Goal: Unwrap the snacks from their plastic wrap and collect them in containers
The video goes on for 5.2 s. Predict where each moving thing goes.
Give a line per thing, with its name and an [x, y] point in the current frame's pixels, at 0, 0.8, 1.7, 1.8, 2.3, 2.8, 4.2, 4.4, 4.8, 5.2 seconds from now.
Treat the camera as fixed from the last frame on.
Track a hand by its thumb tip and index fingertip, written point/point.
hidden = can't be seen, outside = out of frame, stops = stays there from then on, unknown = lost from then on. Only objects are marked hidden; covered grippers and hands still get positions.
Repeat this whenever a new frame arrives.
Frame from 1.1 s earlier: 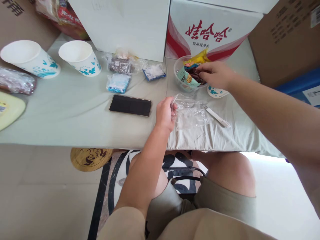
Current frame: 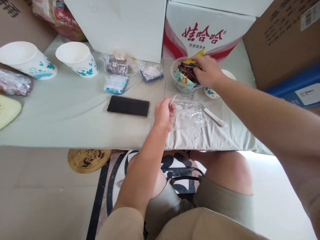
clear plastic wrap sheet: [188, 115] [181, 124] [190, 128] [194, 128] [194, 128] [199, 127] [198, 133] [199, 133] [197, 129] [197, 130]
left hand: [172, 98]/[170, 104] [172, 102]/[170, 107] [173, 113]/[173, 107] [190, 131]/[190, 122] [176, 140]/[180, 143] [173, 121]/[176, 122] [179, 123]/[182, 126] [178, 123]/[180, 126] [173, 118]/[174, 121] [172, 120]/[173, 121]

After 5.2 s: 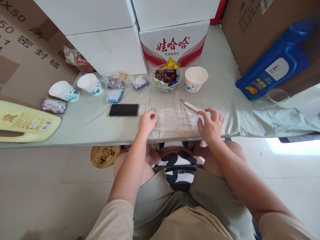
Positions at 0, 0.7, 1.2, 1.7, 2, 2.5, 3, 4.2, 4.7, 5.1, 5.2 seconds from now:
clear plastic wrap sheet: [177, 121] [172, 122] [168, 129] [165, 120] [172, 112] [172, 109] [171, 109] [171, 108] [169, 104] [172, 106] [172, 106]
left hand: [156, 117]/[157, 117] [156, 112]/[158, 111] [162, 114]/[162, 111] [159, 105]/[156, 101] [155, 96]/[158, 97] [167, 105]/[165, 104] [168, 107]/[168, 106] [166, 105]/[162, 97] [165, 102]/[163, 103] [159, 97]/[158, 104] [160, 100]/[159, 104]
right hand: [199, 119]/[195, 114] [185, 136]/[181, 129] [170, 123]/[168, 109] [168, 117]/[168, 108] [175, 106]/[178, 99] [181, 102]/[187, 94] [173, 107]/[172, 105] [178, 104]/[183, 92] [174, 104]/[176, 104] [186, 93]/[184, 102] [183, 95]/[184, 102]

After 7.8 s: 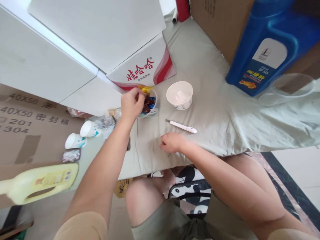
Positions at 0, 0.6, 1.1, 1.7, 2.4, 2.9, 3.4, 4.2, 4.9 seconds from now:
clear plastic bowl of snacks: [147, 104] [149, 110] [151, 119] [156, 110] [144, 104] stops
white utility knife: [182, 126] [182, 126] [182, 126] [182, 126] [182, 126] [182, 126] [182, 126] [182, 126] [168, 126]
clear plastic wrap sheet: [125, 115] [125, 115] [125, 115] [125, 115] [127, 114] [128, 114] [134, 135] [145, 137] [146, 140]
left hand: [146, 93]/[146, 97] [150, 123]/[153, 124] [143, 138]/[140, 137] [151, 124]/[153, 121] [130, 121]/[128, 113] [130, 122]/[130, 115] [128, 132]/[128, 131] [144, 134]/[148, 128] [139, 137]/[149, 130]
right hand: [162, 146]/[163, 146] [165, 147]/[166, 149] [165, 140]/[166, 142] [162, 142]/[164, 144] [161, 141]/[164, 142] [161, 143]/[162, 143] [160, 145]/[158, 142] [154, 141]/[155, 137] [170, 128]/[169, 124]

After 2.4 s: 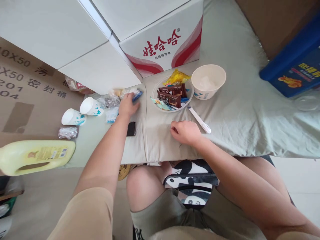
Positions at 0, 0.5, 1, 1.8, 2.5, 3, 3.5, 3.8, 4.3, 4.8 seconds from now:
white utility knife: [199, 119] [199, 119] [199, 119] [199, 119] [192, 112] [193, 110] [172, 125] [186, 116] [194, 117] [194, 117]
clear plastic wrap sheet: [135, 95] [137, 95] [147, 119] [157, 123] [156, 127] [159, 126] [157, 125] [151, 125] [167, 131] [160, 133]
left hand: [137, 103]/[135, 94] [137, 105]/[138, 97] [140, 113]/[138, 113] [158, 118]/[160, 113] [153, 121]/[162, 115] [165, 123]/[160, 113] [158, 120]/[151, 114] [150, 118]/[147, 116] [174, 123]/[167, 124] [172, 133]/[166, 119]
right hand: [173, 129]/[174, 131] [173, 131]/[172, 132] [172, 133]/[169, 130] [170, 128]/[170, 124] [187, 116]/[185, 112] [193, 121]/[193, 122] [176, 133]/[180, 140] [188, 124]/[189, 125] [175, 135]/[174, 124] [182, 127]/[180, 123]

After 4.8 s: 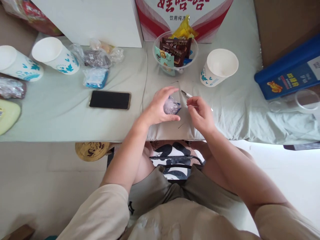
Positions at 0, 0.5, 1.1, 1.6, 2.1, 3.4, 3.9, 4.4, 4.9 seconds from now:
clear plastic wrap sheet: [172, 106] [161, 100] [163, 103] [164, 95] [172, 91] [140, 83] [144, 82] [142, 79] [142, 89]
blue snack packet: hidden [171, 107] [175, 110] [177, 106] [182, 107] [195, 97] [194, 50] [190, 53] [190, 53]
blue snack packet: hidden [165, 104] [168, 106] [171, 101] [177, 103] [149, 91] [153, 90] [153, 88] [159, 90]
left hand: [180, 110]/[175, 95] [156, 83]/[157, 89] [152, 86]/[154, 90] [154, 87]/[146, 86] [177, 106]/[171, 115] [150, 82]/[147, 87] [155, 82]/[152, 87] [155, 83]/[151, 87] [142, 81]/[150, 83]
right hand: [189, 106]/[186, 103] [181, 111]/[178, 109] [189, 107]/[186, 109] [184, 116]/[182, 108] [176, 124]/[171, 125] [193, 99]/[193, 91] [188, 40]/[195, 43] [150, 84]/[155, 68] [157, 99]/[150, 84]

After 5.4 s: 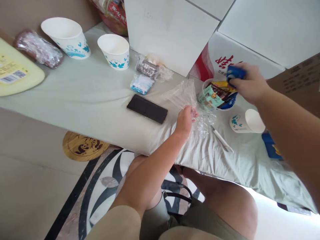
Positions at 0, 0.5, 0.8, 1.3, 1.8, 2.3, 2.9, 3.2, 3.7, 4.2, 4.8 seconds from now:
clear plastic wrap sheet: [191, 107] [193, 108] [192, 109] [215, 131] [216, 127] [217, 149] [213, 148] [219, 150] [218, 149] [231, 161] [223, 181]
blue snack packet: [235, 73] [220, 77] [212, 79] stops
left hand: [189, 108]/[195, 111] [189, 108]/[194, 112] [192, 108]/[196, 113] [215, 138]/[222, 141] [203, 124]/[208, 126] [206, 122]/[200, 122] [203, 130]/[197, 119] [202, 125]/[198, 111] [193, 133]/[194, 132] [214, 126]/[204, 126] [226, 159]/[217, 153]

